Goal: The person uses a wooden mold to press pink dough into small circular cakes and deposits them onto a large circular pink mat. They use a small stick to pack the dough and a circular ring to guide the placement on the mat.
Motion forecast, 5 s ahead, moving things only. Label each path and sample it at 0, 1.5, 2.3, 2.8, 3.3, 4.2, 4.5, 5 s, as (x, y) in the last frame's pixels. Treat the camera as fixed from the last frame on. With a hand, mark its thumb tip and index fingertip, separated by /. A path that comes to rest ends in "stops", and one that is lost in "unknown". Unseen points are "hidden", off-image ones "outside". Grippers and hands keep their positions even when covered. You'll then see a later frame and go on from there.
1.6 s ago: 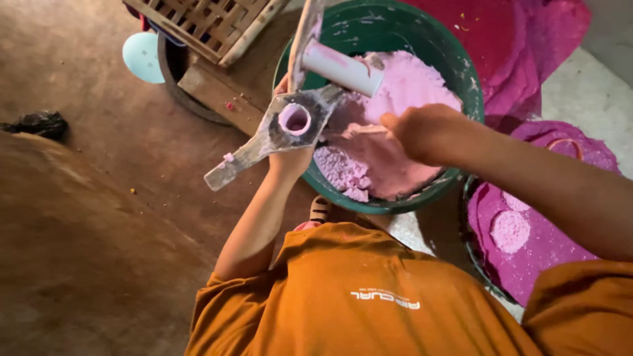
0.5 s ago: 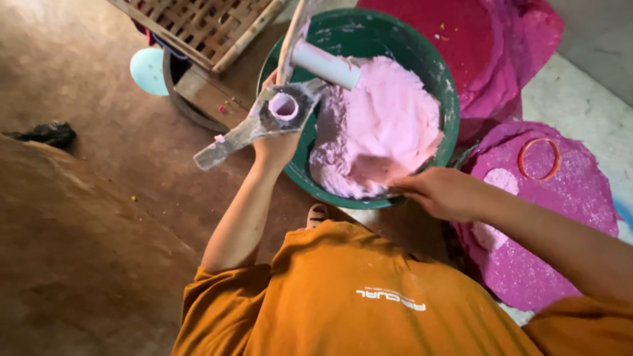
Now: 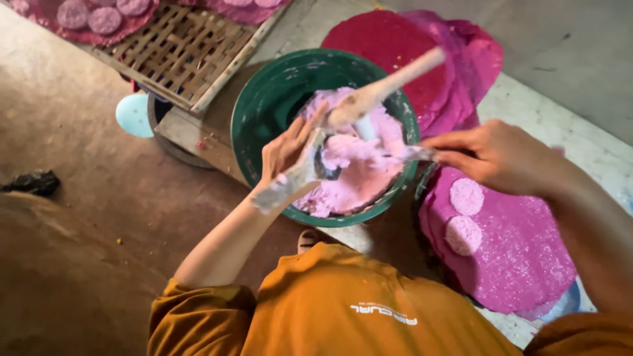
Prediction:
wooden dough press mold: (321, 148) (335, 150) (277, 117) (289, 107) (271, 72) (496, 279) (535, 248) outside
small wooden stick: (423, 153) (421, 174) (419, 141) (380, 145) (351, 182) (303, 181) stops
round pink mat: (500, 237) (500, 237) (500, 237) (500, 237) (500, 237) (500, 237) (500, 237) (474, 215)
left hand: (328, 153)/(325, 101) (349, 163)/(346, 108) (302, 116)/(285, 80) (310, 122)/(293, 82) (290, 98)/(278, 75) (489, 295)/(499, 278) (501, 267)/(510, 257) (457, 153)/(458, 133)
right hand: (439, 162)/(426, 149) (389, 172)/(382, 160) (429, 163)/(414, 138) (385, 164)/(376, 142) (372, 196)/(354, 169) (544, 315)/(581, 295) (591, 324)/(523, 256) (613, 318)/(576, 275)

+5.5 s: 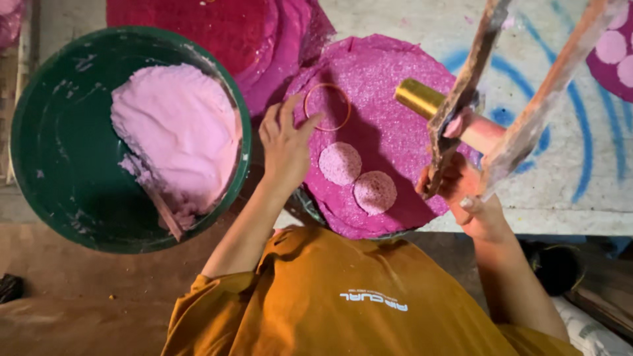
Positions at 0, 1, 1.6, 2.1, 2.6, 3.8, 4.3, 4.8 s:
wooden dough press mold: (475, 129) (351, 104) (351, 100) (345, 105) (345, 93) (553, 157) (507, 135) (443, 125)
orange plastic ring: (326, 107) (322, 131) stops
left hand: (300, 140)/(319, 116) (252, 46)/(265, 35) (267, 42)/(281, 35) (259, 41)/(278, 39) (246, 26)/(278, 25) (326, 84)/(315, 62) (299, 160)/(289, 123) (326, 150)/(322, 124)
right hand: (465, 203)/(433, 163) (404, 112)/(396, 153) (392, 114)/(397, 142) (384, 118)/(390, 158) (378, 112)/(386, 134) (567, 225)/(497, 184) (526, 201)/(471, 157) (474, 186)/(433, 144)

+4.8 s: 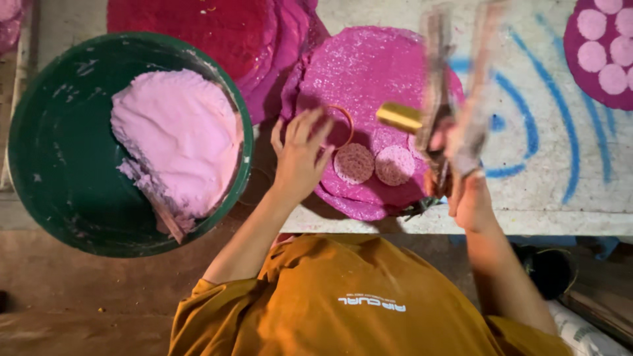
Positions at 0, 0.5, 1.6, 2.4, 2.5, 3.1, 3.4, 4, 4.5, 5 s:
wooden dough press mold: (450, 121) (342, 101) (337, 113) (344, 85) (344, 84) (413, 92) (442, 119) (481, 144) (361, 219) outside
orange plastic ring: (331, 127) (323, 132) (323, 132) (323, 132) (323, 132) (326, 137) (326, 139) (327, 123) (331, 92) (331, 92)
left hand: (336, 148)/(333, 123) (237, 47)/(268, 57) (252, 62)/(270, 74) (270, 60)/(315, 74) (282, 78)/(314, 92) (313, 153)/(319, 120) (317, 164)/(322, 106) (325, 152)/(319, 87) (396, 260)/(403, 253) outside/(232, 347)
right hand: (482, 175)/(439, 140) (383, 103)/(398, 139) (369, 118)/(379, 138) (377, 100)/(377, 110) (381, 102)/(378, 108) (439, 129)/(410, 149) (461, 163)/(425, 168) (491, 186)/(452, 178) (420, 268)/(431, 224) outside/(295, 348)

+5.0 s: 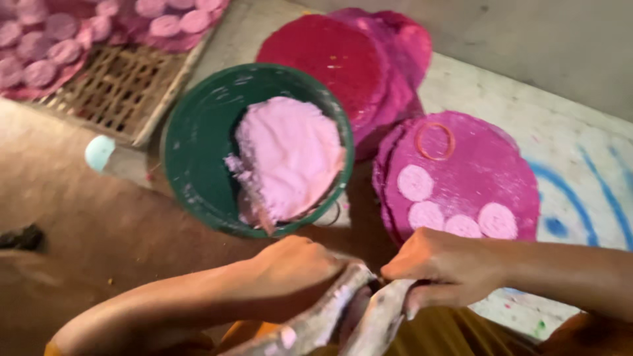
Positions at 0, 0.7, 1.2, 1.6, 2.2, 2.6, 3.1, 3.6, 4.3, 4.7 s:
wooden dough press mold: (351, 314) (127, 149) (137, 154) (138, 148) (174, 152) (218, 163) (203, 152) (202, 164) (197, 163) (188, 165)
small wooden stick: (255, 203) (255, 203) (275, 151) (292, 183) (322, 166) (323, 148) (310, 159) (348, 159) (317, 152) (342, 134)
left hand: (336, 296)/(347, 284) (164, 162)/(160, 152) (166, 159)/(129, 140) (169, 154)/(127, 133) (184, 149)/(166, 127) (240, 172)/(227, 140) (218, 168)/(208, 151) (223, 175)/(213, 147) (217, 171)/(195, 130) (192, 164)/(170, 129)
right hand: (420, 312)/(413, 293) (257, 146)/(258, 140) (254, 164)/(258, 162) (272, 194)/(263, 190) (315, 183)/(296, 166) (289, 166)/(279, 163) (303, 169)/(280, 155) (300, 174)/(288, 165) (268, 175)/(261, 161) (302, 159)/(281, 145)

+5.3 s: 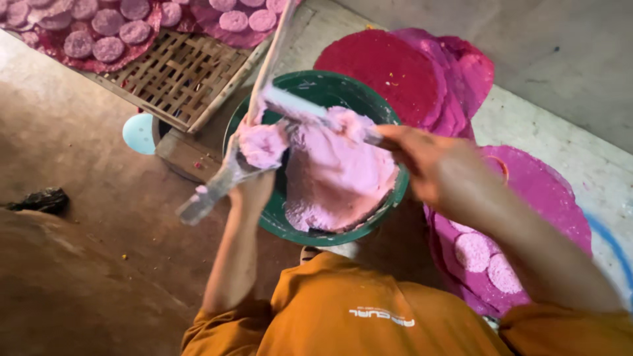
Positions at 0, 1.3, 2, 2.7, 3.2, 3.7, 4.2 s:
wooden dough press mold: (255, 143) (290, 125) (466, 218) (574, 291) outside outside outside
small wooden stick: (386, 136) (383, 155) (308, 195) stops
orange plastic ring: (493, 171) (493, 171) (493, 171) (493, 171) (493, 171) (493, 171) (493, 204)
round pink mat: (509, 227) (509, 227) (509, 227) (509, 227) (499, 222) (544, 232) (568, 235)
left hand: (278, 141)/(263, 121) (285, 122)/(264, 86) (423, 258)/(439, 237) (562, 322)/(570, 316) (476, 161)/(473, 141) (471, 210)/(489, 191) (495, 199)/(503, 180)
right hand: (393, 161)/(372, 132) (399, 170)/(382, 156) (531, 199)/(505, 156) (617, 344)/outside outside/(616, 320) outside/(612, 277) outside/(610, 278)

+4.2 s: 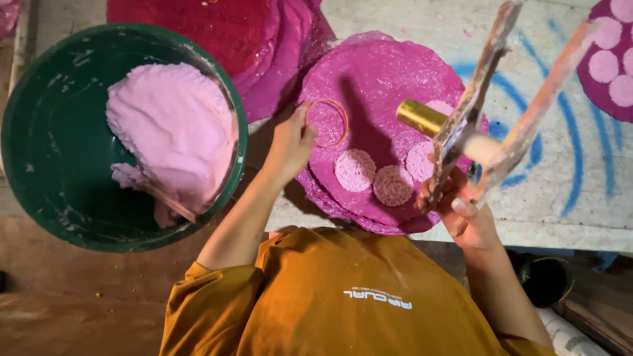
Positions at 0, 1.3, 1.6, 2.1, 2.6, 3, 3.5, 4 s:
wooden dough press mold: (473, 136) (337, 110) (351, 106) (336, 105) (348, 93) (363, 84) (509, 123) (560, 159)
orange plastic ring: (325, 124) (328, 131) (328, 131) (328, 131) (328, 131) (328, 131) (348, 122) (401, 134)
left hand: (311, 125)/(311, 99) (229, 58)/(252, 61) (264, 61)/(276, 64) (246, 45)/(264, 51) (258, 32)/(277, 37) (272, 40)/(293, 29) (345, 154)/(347, 89) (392, 157)/(405, 98)
right hand: (458, 204)/(431, 161) (382, 121)/(390, 157) (390, 117)/(400, 145) (374, 119)/(383, 149) (385, 106)/(398, 135) (409, 121)/(393, 133) (539, 179)/(483, 158) (582, 221)/(518, 190)

